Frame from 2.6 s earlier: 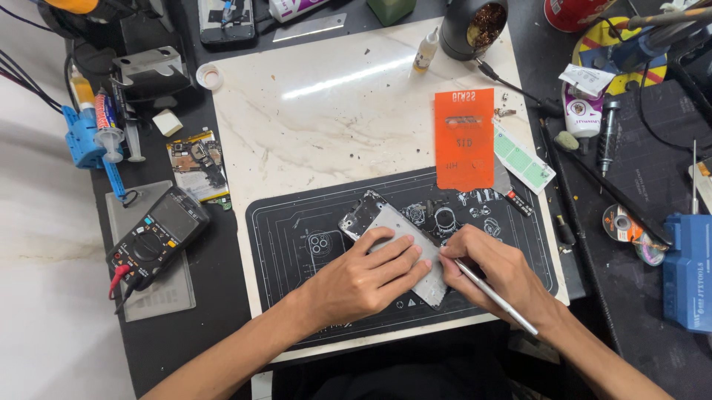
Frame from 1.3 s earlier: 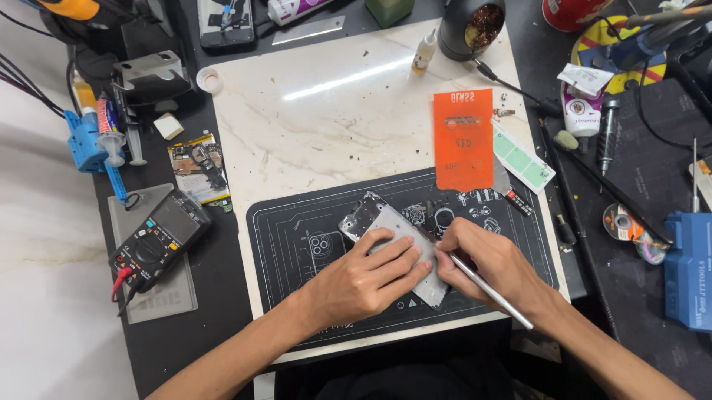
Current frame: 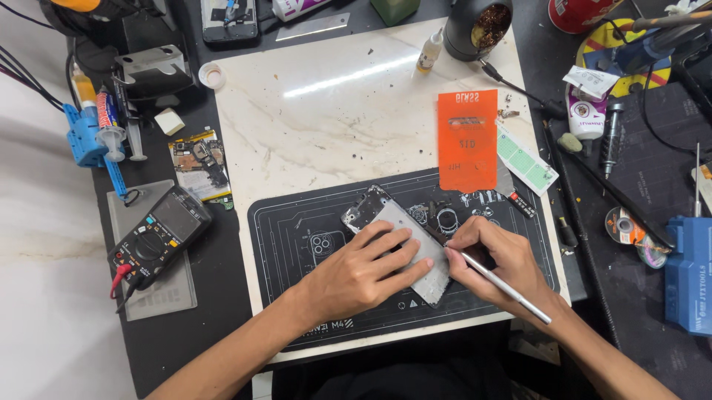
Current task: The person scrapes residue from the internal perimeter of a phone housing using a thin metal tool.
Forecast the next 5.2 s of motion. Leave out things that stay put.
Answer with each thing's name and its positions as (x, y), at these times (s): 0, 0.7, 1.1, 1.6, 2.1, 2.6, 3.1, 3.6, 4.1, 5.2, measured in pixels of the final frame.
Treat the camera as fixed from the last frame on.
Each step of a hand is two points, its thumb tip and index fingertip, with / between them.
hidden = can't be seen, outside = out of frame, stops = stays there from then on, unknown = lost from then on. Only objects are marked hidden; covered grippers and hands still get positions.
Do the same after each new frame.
thin silver scraping tool: (494, 279) (495, 287) (500, 288) (495, 280) (501, 294) (498, 286) (497, 285) (496, 284) (496, 284) (467, 260)
right hand: (448, 257)/(459, 250) (453, 258)/(465, 254) (464, 265)/(472, 255) (455, 256)/(455, 238) (466, 259)/(441, 219) (456, 265)/(460, 246) (456, 268)/(463, 256) (454, 268)/(461, 256) (455, 267)/(460, 257) (429, 249)/(434, 233)

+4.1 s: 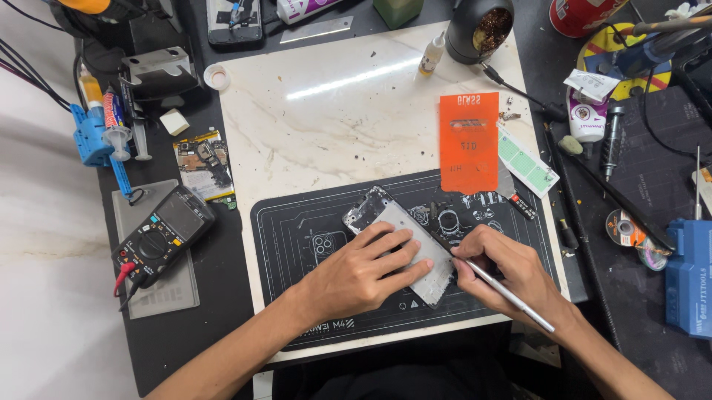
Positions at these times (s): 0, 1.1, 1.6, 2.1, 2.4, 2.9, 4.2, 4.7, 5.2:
thin silver scraping tool: (497, 286) (468, 261) (478, 272) (470, 274) (472, 277) (467, 272) (470, 275) (461, 270) (469, 274)
left hand: (407, 277)/(428, 265) (408, 276)/(426, 268) (408, 276)/(429, 267) (410, 276)/(428, 266) (410, 276)/(428, 264) (407, 274)/(424, 264) (403, 270)/(407, 270) stops
right hand: (456, 268)/(462, 258) (431, 250)/(436, 234) (438, 252)/(440, 242) (434, 255)/(440, 242) (438, 260)/(444, 246) (432, 256)/(441, 241) stops

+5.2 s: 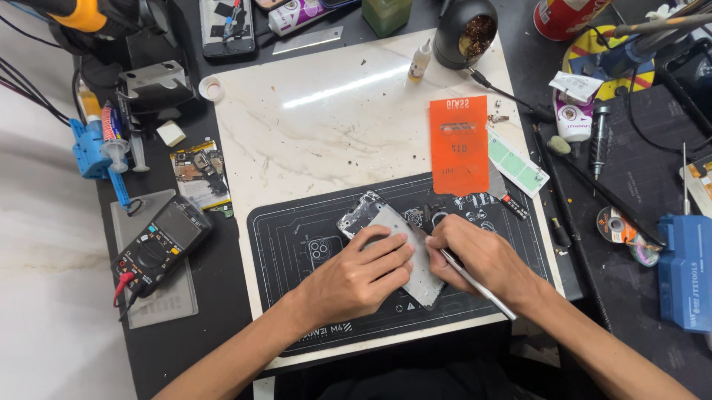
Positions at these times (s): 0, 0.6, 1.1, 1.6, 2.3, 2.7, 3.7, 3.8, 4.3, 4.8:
thin silver scraping tool: (464, 273) (461, 274) (457, 272) (461, 273) (458, 273) (454, 268) (467, 266) (467, 266) (460, 264) (467, 242)
right hand: (428, 257)/(436, 243) (427, 260)/(434, 245) (426, 259)/(433, 244) (426, 258)/(433, 244) (422, 258)/(431, 246) (424, 253)/(432, 243) (433, 250)/(439, 242) (434, 252)/(439, 241) (427, 251)/(435, 241) (431, 228)/(421, 211)

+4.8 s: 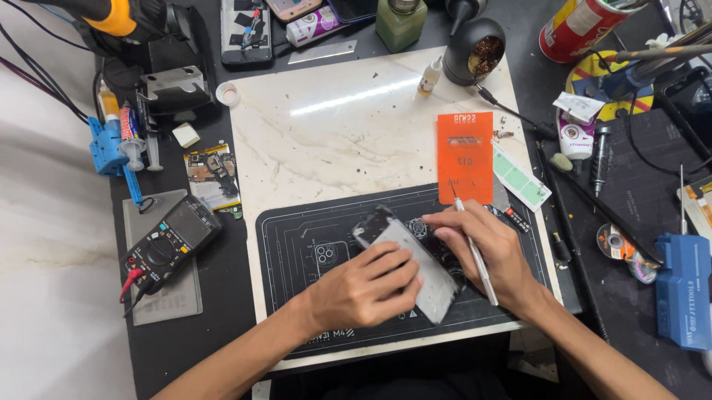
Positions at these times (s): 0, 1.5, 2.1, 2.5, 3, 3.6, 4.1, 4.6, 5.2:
silver and black phone housing: (409, 264) (426, 270) stops
thin silver scraping tool: (474, 248) (484, 232) (499, 307) (486, 301) (479, 284) (471, 280) (463, 278) stops
left hand: (414, 286)/(412, 284) (407, 275)/(422, 265) (405, 275)/(421, 264) (406, 277)/(421, 265) stops
right hand: (438, 233)/(429, 216) (447, 218)/(467, 220) (462, 291)/(466, 276) (456, 288)/(460, 274) (443, 273)/(448, 258) (439, 270)/(445, 256) (435, 267)/(441, 256) (434, 266)/(444, 256) (431, 260)/(448, 258)

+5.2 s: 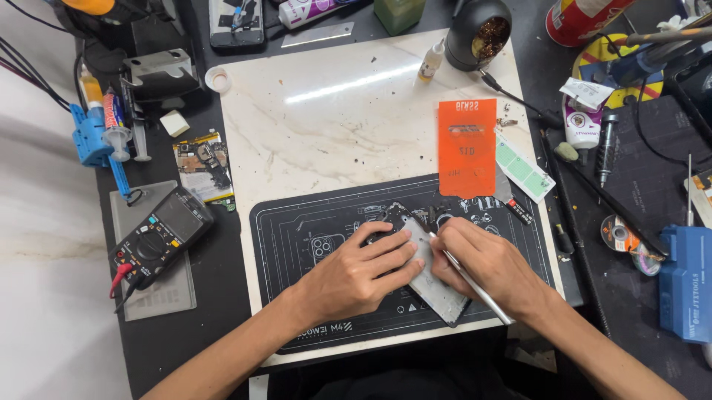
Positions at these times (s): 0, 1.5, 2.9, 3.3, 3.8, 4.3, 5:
thin silver scraping tool: (462, 273) (481, 265) (471, 281) (478, 302) (474, 300) (478, 305) (477, 283)
right hand: (431, 255)/(449, 253) (446, 249)/(452, 237) (440, 263)/(448, 252) (449, 281)/(461, 269) (447, 291)/(453, 279) (451, 286)/(454, 278) (443, 263)/(451, 254)

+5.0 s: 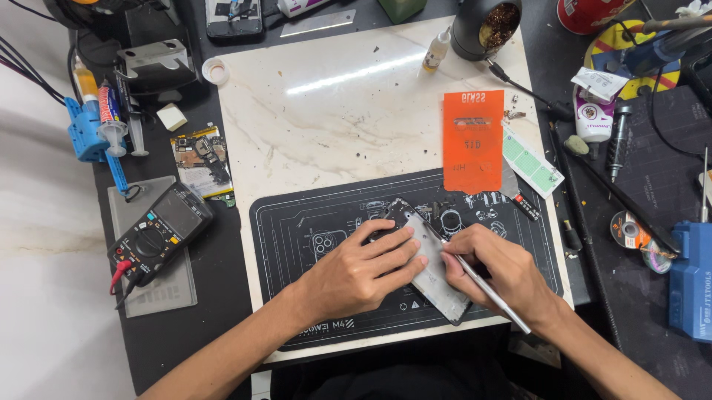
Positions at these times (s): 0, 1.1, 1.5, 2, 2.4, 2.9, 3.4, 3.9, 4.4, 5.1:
silver and black phone housing: (427, 261) (427, 261) (425, 262) (428, 262) (431, 265) (435, 293) (438, 300) (427, 299) (385, 283) (400, 294)
thin silver scraping tool: (479, 282) (460, 265) (462, 268) (451, 252) (456, 247) (478, 271) (484, 281) (477, 281) (476, 278) (471, 286)
left hand: (407, 271)/(422, 265) (406, 268)/(421, 264) (407, 271)/(422, 263) (406, 269)/(420, 265) (402, 266)/(419, 265) (412, 287)/(426, 287) (407, 292)/(425, 294) (403, 288)/(417, 287) (373, 271)/(406, 267) (394, 287)/(412, 274)
right hand: (445, 261)/(453, 252) (431, 254)/(436, 238) (430, 256)/(439, 241) (419, 243)/(426, 227) (425, 241)/(430, 225) (440, 252)/(440, 239) (442, 260)/(450, 248) (436, 261)/(447, 250) (437, 256)/(448, 246) (436, 263)/(444, 255)

